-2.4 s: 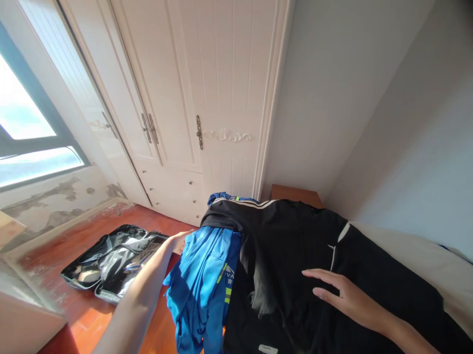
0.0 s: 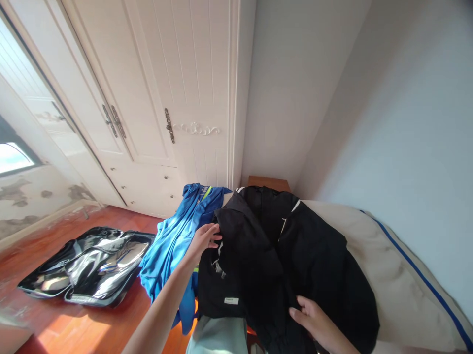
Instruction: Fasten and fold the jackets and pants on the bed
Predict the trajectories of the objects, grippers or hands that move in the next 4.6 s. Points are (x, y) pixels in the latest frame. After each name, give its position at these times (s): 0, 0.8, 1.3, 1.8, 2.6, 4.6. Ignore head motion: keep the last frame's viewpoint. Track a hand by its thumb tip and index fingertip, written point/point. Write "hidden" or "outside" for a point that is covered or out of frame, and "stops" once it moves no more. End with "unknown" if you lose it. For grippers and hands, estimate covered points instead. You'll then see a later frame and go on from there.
black jacket with white stripes: (281, 261) (271, 247) (270, 249) (268, 246) (269, 248) (277, 272)
left hand: (222, 224)/(219, 225) (217, 215)/(216, 214) (214, 220)/(213, 220) (236, 223)/(231, 211) (234, 230)/(230, 218) (243, 313)/(249, 319)
right hand: (287, 305)/(283, 301) (231, 194)/(234, 194) (237, 190)/(239, 192) (232, 195)/(232, 193) (236, 190)/(239, 190) (285, 342)/(281, 340)

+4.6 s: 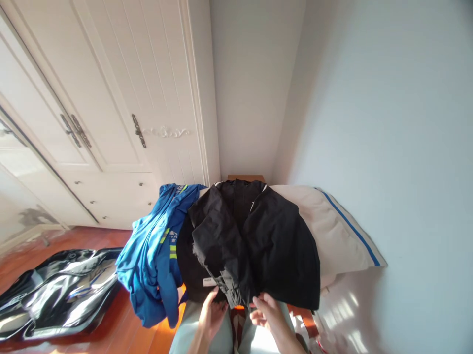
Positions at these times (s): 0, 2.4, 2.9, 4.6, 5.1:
black jacket with white stripes: (248, 246) (240, 257) (244, 248) (238, 212) (228, 223)
left hand: (220, 285)/(227, 290) (207, 321)/(230, 275) (227, 304)/(248, 256) (165, 174)/(171, 177) unknown
right hand: (253, 295)/(254, 299) (285, 341)/(293, 317) (263, 289)/(244, 267) (245, 188)/(239, 180) (263, 263)/(246, 244)

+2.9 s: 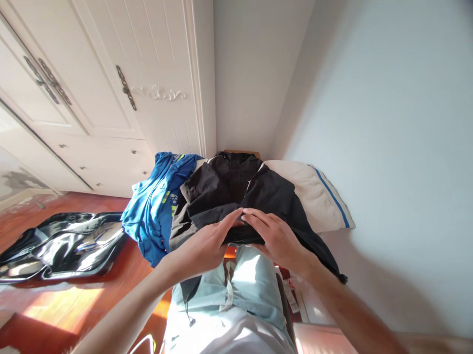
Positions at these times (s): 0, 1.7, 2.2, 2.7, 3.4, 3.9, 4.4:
black jacket with white stripes: (240, 205) (236, 176) (227, 183) (221, 181) (232, 190) (236, 186) (242, 189)
left hand: (225, 243)/(244, 209) (164, 135)/(170, 139) unknown
right hand: (254, 235)/(240, 218) (245, 154)/(239, 147) (257, 211)/(244, 200) (247, 173)/(241, 166) (240, 158)/(239, 159) (240, 159)/(240, 160) unknown

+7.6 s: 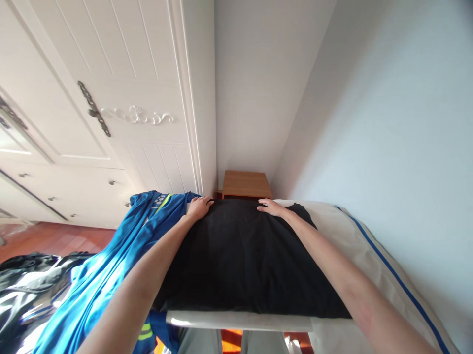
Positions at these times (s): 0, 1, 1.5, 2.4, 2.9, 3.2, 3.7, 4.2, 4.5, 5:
left hand: (213, 201)/(213, 201) (238, 212)/(232, 202) (223, 210)/(226, 205) (179, 210)/(185, 206) (203, 201)/(208, 196) (188, 202)/(192, 197) (181, 207)/(187, 199) (142, 331)/(140, 322) (157, 322)/(155, 323) (190, 274)/(187, 266)
right hand: (256, 208)/(256, 204) (275, 205)/(272, 204) (216, 226)/(221, 215) (311, 210)/(307, 208) (255, 199)/(242, 197) (297, 201)/(284, 197) (325, 209)/(316, 206) (299, 344)/(282, 325) (259, 346)/(252, 328) (239, 304)/(237, 299)

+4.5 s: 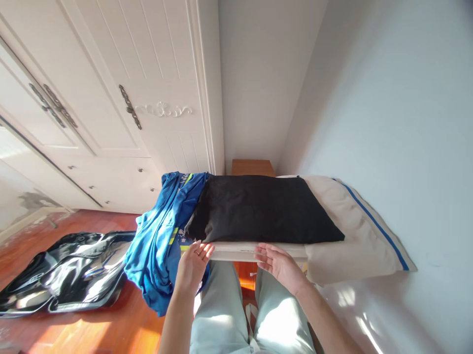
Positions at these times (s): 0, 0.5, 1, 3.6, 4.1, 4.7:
black jacket with white stripes: (257, 208) (258, 207) (251, 204) (254, 236) (300, 204) (331, 226)
left hand: (199, 243)/(198, 242) (217, 217)/(214, 214) (215, 222)/(211, 217) (202, 237)/(199, 231) (228, 184)/(222, 177) (283, 165)/(284, 169)
right hand: (267, 250)/(262, 245) (253, 231)/(251, 229) (341, 205)/(321, 198) (300, 225)/(298, 225) (340, 189)/(347, 182) (372, 232)/(365, 233)

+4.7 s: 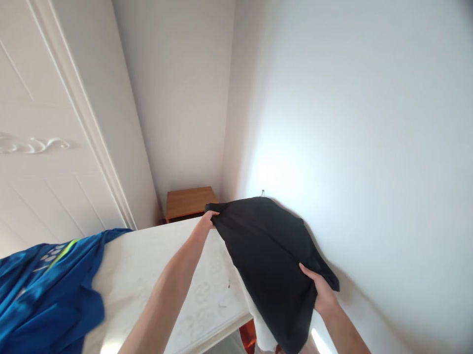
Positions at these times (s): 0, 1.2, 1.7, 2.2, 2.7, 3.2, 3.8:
left hand: (217, 201)/(219, 204) (213, 198)/(211, 199) (233, 212)/(229, 204) (244, 228)/(239, 219) stops
right hand: (298, 261)/(294, 262) (327, 283)/(329, 278) (310, 245)/(308, 234) (257, 208)/(261, 202) (233, 200)/(233, 195) (228, 199)/(231, 203) (217, 204)/(219, 208)

